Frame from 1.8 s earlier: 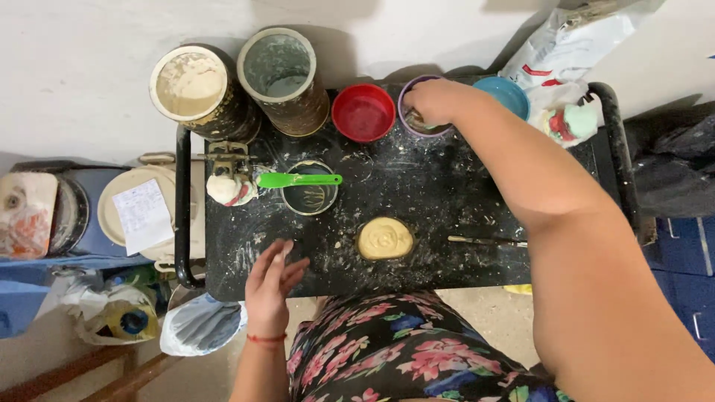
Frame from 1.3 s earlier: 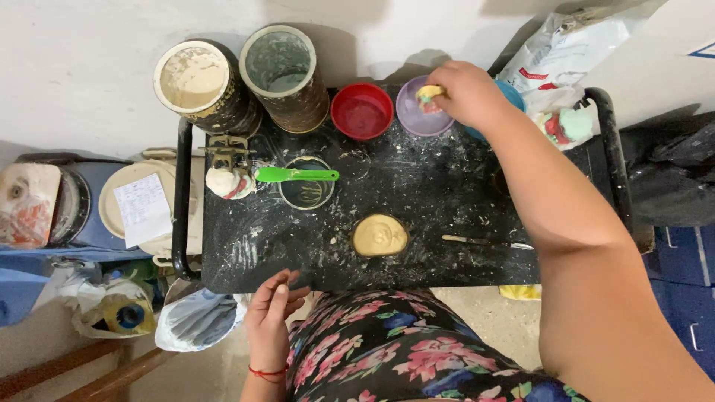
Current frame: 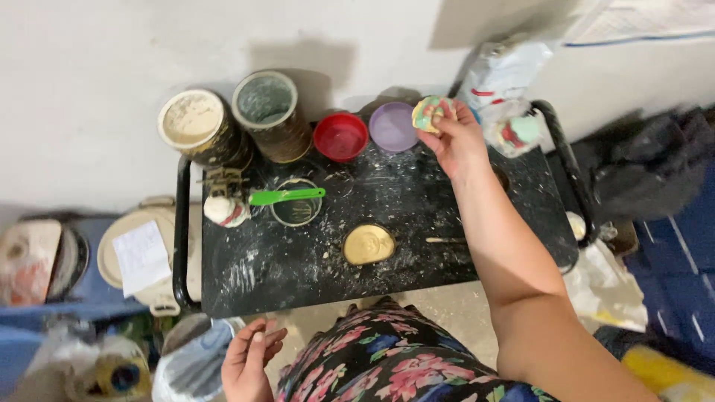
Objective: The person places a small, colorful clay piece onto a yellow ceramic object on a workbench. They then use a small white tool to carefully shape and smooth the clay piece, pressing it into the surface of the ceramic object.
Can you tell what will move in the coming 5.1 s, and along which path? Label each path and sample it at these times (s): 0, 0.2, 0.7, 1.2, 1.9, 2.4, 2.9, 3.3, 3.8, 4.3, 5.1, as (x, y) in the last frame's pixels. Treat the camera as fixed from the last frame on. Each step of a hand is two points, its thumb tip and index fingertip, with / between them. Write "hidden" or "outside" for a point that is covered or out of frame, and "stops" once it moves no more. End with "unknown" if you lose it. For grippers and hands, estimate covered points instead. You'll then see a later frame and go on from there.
pink and green dental cast piece: (432, 114) (481, 173) outside outside (381, 252) (365, 242) (368, 255) stops
yellow rounded plaster base: (369, 245) (369, 245) (369, 245) (369, 245) (369, 245) (369, 245) (368, 258) stops
left hand: (259, 333)/(263, 323) (257, 329)/(264, 319) (228, 398)/(240, 382) outside (324, 337)/(331, 324) (328, 286)/(330, 275) (360, 282)/(346, 235) (357, 291)/(351, 259) (356, 280)/(353, 257) stops
right hand: (435, 120)/(447, 106) (477, 179)/(494, 159) outside outside (389, 253)/(392, 238) (377, 241)/(376, 219) (392, 257)/(391, 246) (382, 261)/(379, 254) stops

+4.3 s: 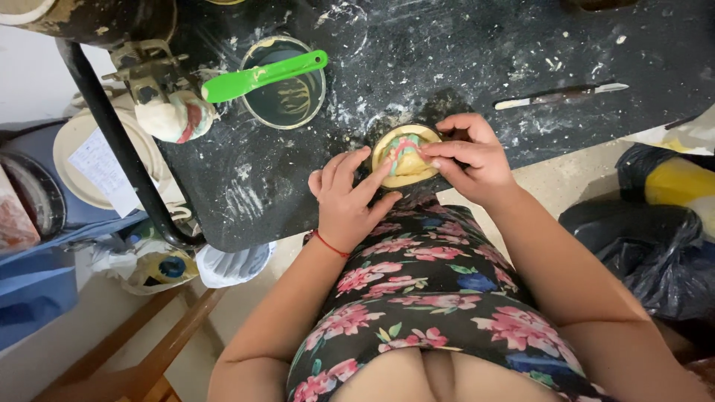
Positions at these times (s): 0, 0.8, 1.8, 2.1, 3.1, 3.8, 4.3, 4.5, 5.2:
left hand: (398, 190)/(391, 160) (401, 191)/(392, 162) (405, 217)/(360, 163) (433, 251)/(334, 151) (394, 191)/(383, 153) (397, 195)/(400, 170) (397, 195)/(400, 168) (401, 201)/(395, 165) (403, 203)/(395, 165)
right hand: (432, 159)/(427, 149) (435, 157)/(432, 148) (457, 140)/(447, 102) (471, 143)/(457, 107) (434, 140)/(437, 133) (420, 150)/(428, 137) (420, 151)/(427, 138) (424, 149)/(436, 133) (419, 152)/(426, 137)

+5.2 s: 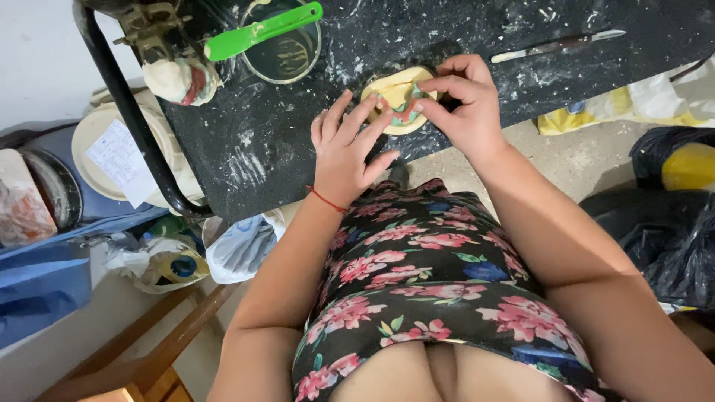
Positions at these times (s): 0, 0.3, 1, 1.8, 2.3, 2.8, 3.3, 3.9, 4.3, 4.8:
double-ended metal sculpting knife: (557, 46) (557, 46) (550, 64) (487, 118) (487, 109) (485, 88) (485, 83) (491, 74) (494, 74) (494, 84)
left hand: (400, 150)/(391, 112) (399, 150)/(391, 113) (399, 148)/(388, 109) (387, 146)/(373, 102) stops
right hand: (415, 101)/(422, 85) (413, 102)/(420, 86) (541, 60)/(547, 54) (447, 124)/(448, 117) (455, 121)/(457, 118) (452, 111)/(446, 98) (451, 109)/(449, 95) (460, 91)/(458, 81) (460, 88)/(459, 79) (468, 89)/(469, 76)

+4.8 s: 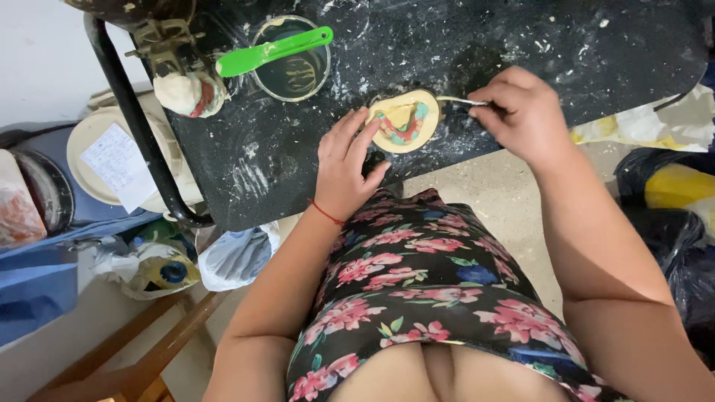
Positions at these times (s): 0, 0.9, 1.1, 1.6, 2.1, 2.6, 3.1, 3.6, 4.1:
double-ended metal sculpting knife: (494, 105) (473, 162) (461, 163) (425, 172) (444, 169) (464, 160) (462, 154) (468, 135) (481, 121)
left hand: (386, 159)/(377, 122) (386, 165)/(378, 120) (367, 181)/(363, 139) (326, 206)/(331, 198) (326, 206)/(331, 199) (330, 203)/(333, 197) stops
right hand: (470, 109)/(471, 97) (453, 162)/(452, 157) (445, 164)/(439, 155) (411, 163)/(409, 156) (424, 158)/(424, 152) (445, 157)/(448, 151) (441, 147)/(445, 144) (452, 139)/(453, 130) (464, 118)/(467, 108)

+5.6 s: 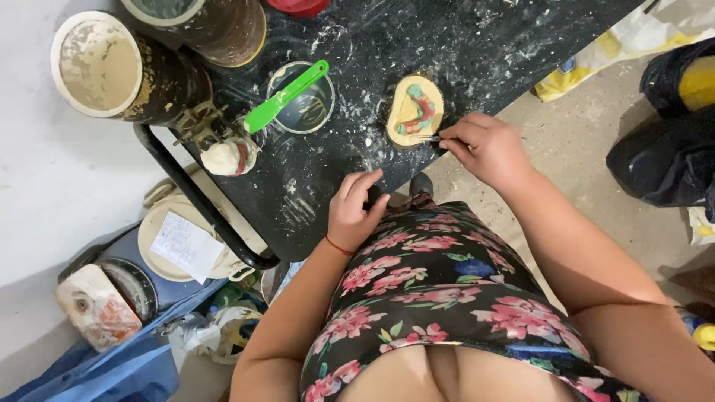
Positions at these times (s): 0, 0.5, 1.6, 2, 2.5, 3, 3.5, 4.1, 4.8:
double-ended metal sculpting knife: (461, 141) (466, 141) (483, 117) (459, 162) (358, 106) (476, 84) (457, 96) (462, 91) (484, 128)
left hand: (386, 196)/(380, 174) (384, 197)/(380, 175) (384, 195)/(381, 174) (382, 198)/(379, 176) (335, 107)/(285, 44) (375, 131)/(331, 65) (430, 200)/(385, 117) (393, 140)/(388, 76) (410, 142)/(396, 80)
right hand: (442, 141)/(442, 137) (450, 139)/(450, 134) (471, 118)/(467, 107) (447, 162)/(443, 152) (354, 112)/(351, 110) (470, 86)/(468, 108) (453, 80)/(442, 92) (452, 92)/(443, 80) (472, 127)/(466, 118)

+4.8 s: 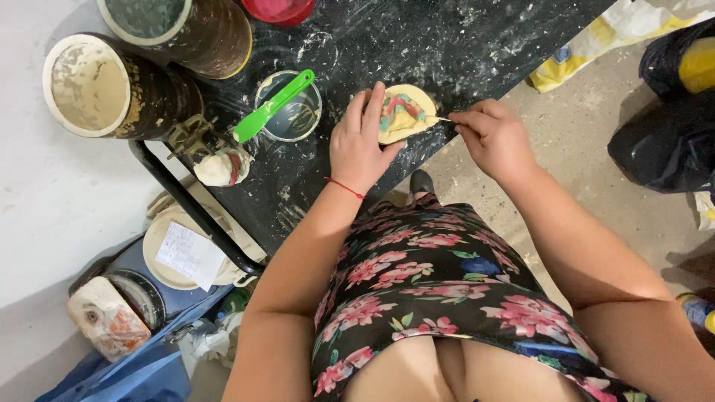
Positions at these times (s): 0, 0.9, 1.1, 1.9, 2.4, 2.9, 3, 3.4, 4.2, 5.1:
double-ended metal sculpting knife: (471, 126) (452, 143) (443, 142) (454, 120) (452, 123) (457, 116) (457, 116) (457, 118) (456, 123) (466, 128)
left hand: (399, 144)/(380, 85) (379, 199)/(361, 165) (376, 200)/(364, 171) (373, 200)/(367, 177) stops
right hand: (460, 125)/(454, 117) (440, 141)/(433, 132) (429, 142)/(422, 138) (434, 125)/(433, 131) (430, 129)/(430, 136) (434, 123)/(432, 126) (434, 122)/(430, 122) (431, 119)/(430, 121) (437, 121)/(435, 122) (444, 127)/(438, 128)

